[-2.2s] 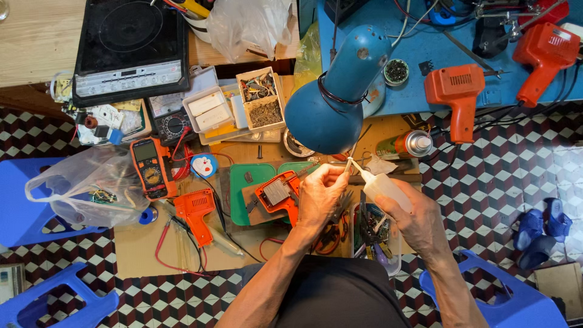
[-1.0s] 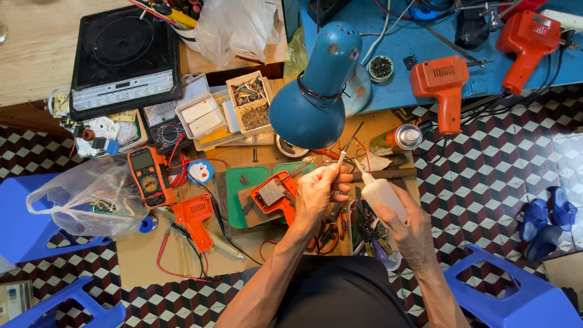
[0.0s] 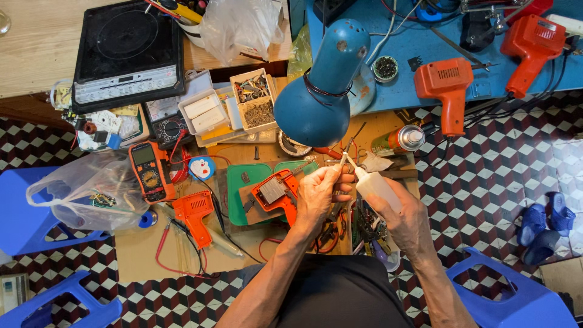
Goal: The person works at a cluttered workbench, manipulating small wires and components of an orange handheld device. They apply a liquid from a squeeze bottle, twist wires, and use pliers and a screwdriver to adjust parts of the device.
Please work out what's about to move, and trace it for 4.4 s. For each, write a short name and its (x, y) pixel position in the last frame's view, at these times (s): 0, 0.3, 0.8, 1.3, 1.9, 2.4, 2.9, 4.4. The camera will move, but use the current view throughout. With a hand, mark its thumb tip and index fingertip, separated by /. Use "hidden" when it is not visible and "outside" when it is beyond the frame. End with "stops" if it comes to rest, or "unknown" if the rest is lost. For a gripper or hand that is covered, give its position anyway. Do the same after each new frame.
white plastic squeeze bottle: (376, 190) (376, 190) (375, 190) (417, 190) (398, 79) (390, 81) stops
black cord with grey sleeve and red wires: (343, 161) (342, 162) (341, 162) (336, 164) (326, 175) (298, 170) (290, 182) (303, 182)
left hand: (335, 166)/(346, 170) (336, 167)/(347, 169) (336, 167)/(347, 169) (330, 171)/(340, 173) (325, 184)/(330, 183) (303, 180)/(302, 179) (291, 188)/(297, 184) (291, 189)/(300, 185)
right hand: (373, 196)/(376, 182) (373, 196)/(376, 181) (373, 196)/(376, 181) (428, 193)/(408, 176) (381, 81)/(409, 71) (350, 165)/(346, 162) (305, 203)/(295, 207) (316, 206)/(305, 210)

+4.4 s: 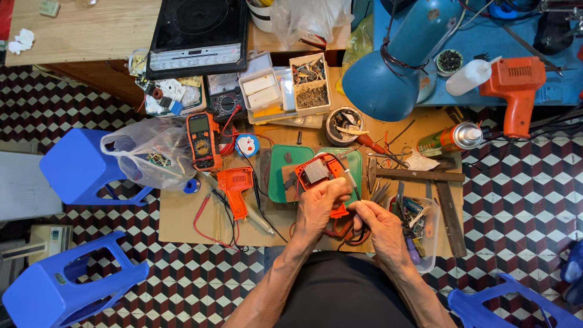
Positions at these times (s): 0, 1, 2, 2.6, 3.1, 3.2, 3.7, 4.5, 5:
black cord with grey sleeve and red wires: (351, 179) (344, 229) (336, 233) stops
left hand: (339, 184)/(346, 182) (317, 217)/(319, 214) (323, 226)/(331, 218) (322, 227)/(330, 218) (331, 219)/(330, 222) (332, 217)/(332, 221) (332, 217)/(331, 219) (327, 208)/(331, 219) (325, 207)/(323, 209)
right hand: (361, 205)/(348, 208) (343, 253)/(333, 251) (337, 255)/(327, 254) (336, 255)/(327, 254) (336, 253)/(326, 254) (335, 252)/(326, 254) (337, 251)/(327, 252) (340, 237)/(331, 241) (340, 236)/(331, 241)

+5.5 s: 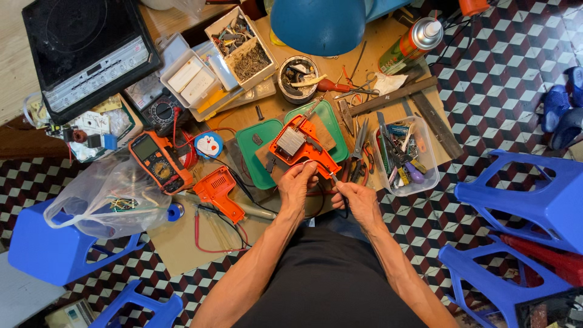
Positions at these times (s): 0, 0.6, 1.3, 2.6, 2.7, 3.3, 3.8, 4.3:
left hand: (312, 164)/(314, 166) (318, 155)/(322, 161) (326, 163)/(325, 171) (330, 161)/(330, 168) (331, 161)/(330, 168) (331, 161)/(332, 167) (328, 161)/(328, 171) (317, 165)/(318, 167)

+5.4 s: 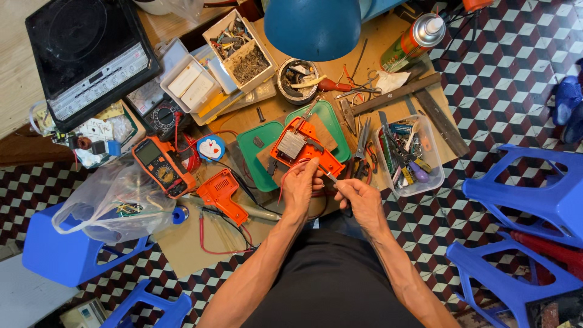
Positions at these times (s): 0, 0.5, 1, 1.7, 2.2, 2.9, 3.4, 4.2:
black cord with grey sleeve and red wires: (332, 178) (322, 182) (308, 166) (298, 177) (303, 172) (307, 166) (300, 173) (316, 162)
left hand: (315, 160)/(317, 165) (308, 176)/(314, 171) (305, 173)/(322, 175) (301, 184)/(319, 180) (305, 181)/(323, 178) (309, 175)/(328, 175) (301, 182)/(322, 179) (314, 179)/(327, 175)
right hand: (341, 184)/(335, 187) (335, 186)/(324, 188) (321, 188)/(310, 193) (316, 202)/(307, 203) (320, 205)/(310, 205) (324, 193)/(314, 203) (319, 207)/(310, 205) (326, 192)/(314, 201)

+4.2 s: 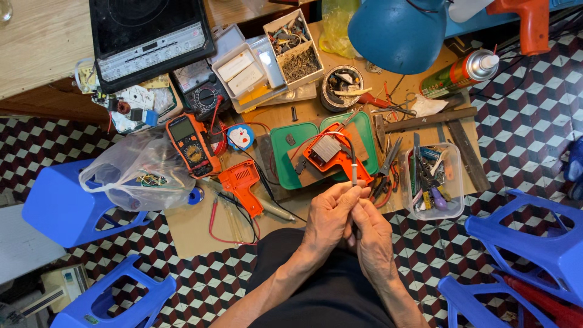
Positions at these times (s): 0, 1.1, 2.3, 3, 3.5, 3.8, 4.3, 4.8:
black cord with grey sleeve and red wires: (354, 173) (372, 190) (368, 189) (363, 196) (355, 182) (368, 189) (376, 184) (378, 177)
left hand: (353, 190)/(364, 188) (368, 203)/(366, 200) (364, 199)/(361, 198) (353, 214)/(352, 217) (348, 198)/(352, 204) (357, 205)/(355, 208) (370, 191)/(375, 183) (371, 169)/(376, 181)
right hand: (359, 205)/(344, 211) (385, 186)/(374, 184) (378, 181)/(365, 179) (449, 165)/(433, 157) (408, 165)/(394, 170) (387, 164)/(379, 171) (389, 163)/(389, 175) (386, 165)/(376, 170)

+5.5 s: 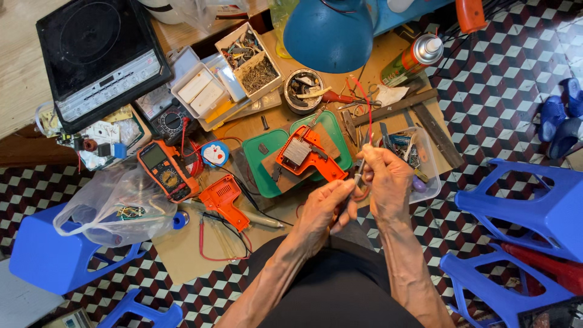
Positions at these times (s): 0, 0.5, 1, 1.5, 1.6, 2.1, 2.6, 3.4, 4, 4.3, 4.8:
black cord with grey sleeve and red wires: (358, 176) (351, 168) (357, 173) (357, 173) (357, 172) (332, 177) (326, 183) (332, 208) (326, 196) stops
left hand: (346, 181)/(358, 195) (340, 161)/(354, 175) (347, 172)/(360, 188) (347, 177)/(360, 192) (348, 178)/(361, 193) (326, 170)/(336, 157) (329, 190)/(335, 180) (325, 207)/(333, 204) (306, 189)/(320, 188) stops
right hand: (368, 149)/(360, 156) (355, 152)/(348, 157) (361, 149)/(355, 157) (364, 152)/(356, 160) (363, 150)/(354, 158) (353, 179)/(329, 183) (338, 201)/(330, 203) (350, 221)/(339, 222) (338, 205)/(331, 210) (337, 206)/(328, 207) (335, 203)/(326, 202)

